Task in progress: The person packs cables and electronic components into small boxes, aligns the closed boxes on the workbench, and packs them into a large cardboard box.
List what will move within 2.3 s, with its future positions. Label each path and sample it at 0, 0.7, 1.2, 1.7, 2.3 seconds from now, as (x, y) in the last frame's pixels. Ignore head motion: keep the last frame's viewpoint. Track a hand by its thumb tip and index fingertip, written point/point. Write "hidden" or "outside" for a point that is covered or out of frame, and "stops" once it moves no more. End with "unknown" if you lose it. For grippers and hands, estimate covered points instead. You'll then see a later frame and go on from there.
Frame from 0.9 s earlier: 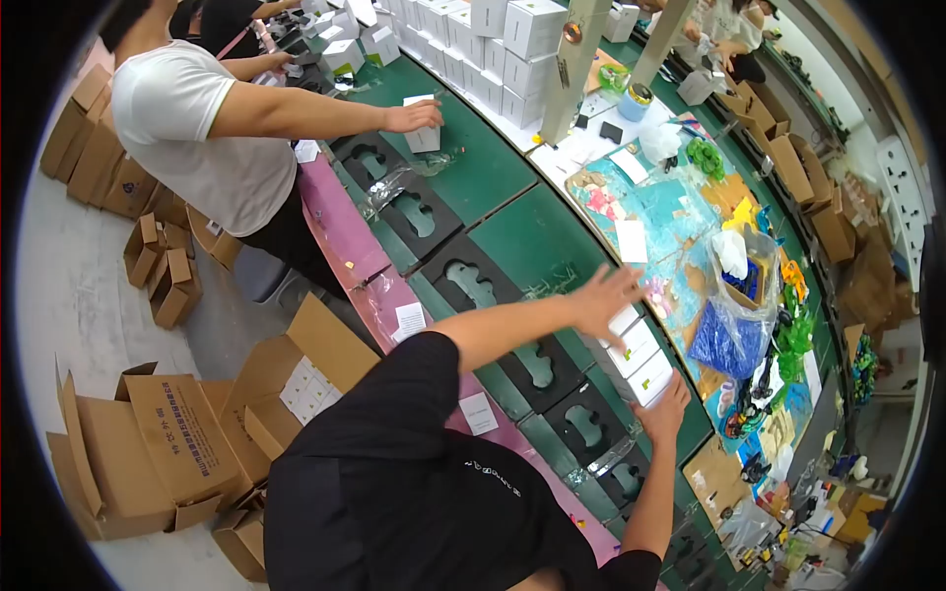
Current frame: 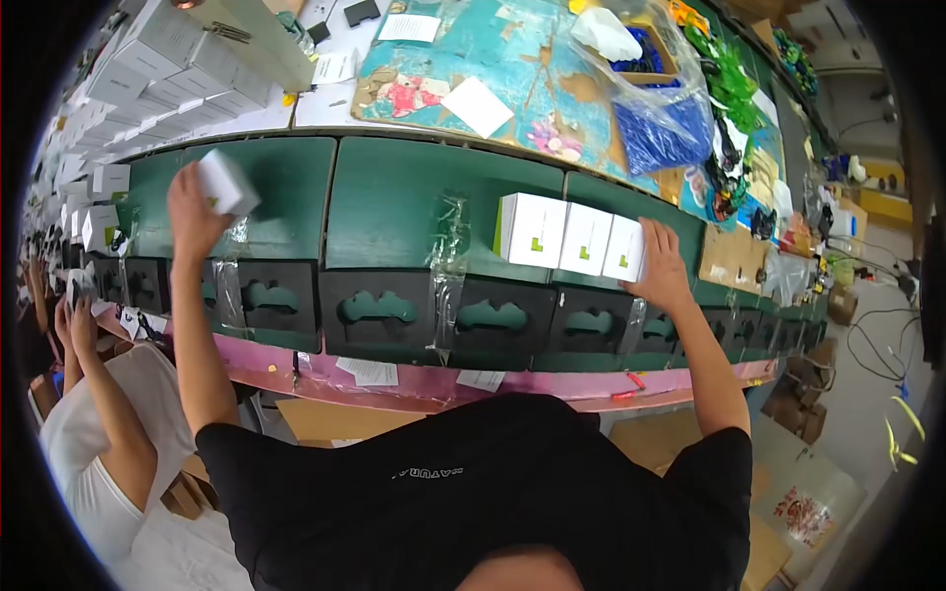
small white box: (226, 183) (526, 231) (573, 316) (567, 520) (430, 539)
row of small white boxes: (579, 239) (595, 240) (632, 272) (611, 446) (426, 510)
left hand: (223, 214)/(196, 165) (511, 266)/(537, 181) (547, 310)/(569, 232) (579, 476)/(552, 473) (444, 514)/(415, 523)
right hand: (629, 282)/(646, 220) (637, 292)/(662, 223) (671, 312)/(699, 252) (673, 417)/(654, 415) (440, 500)/(401, 507)

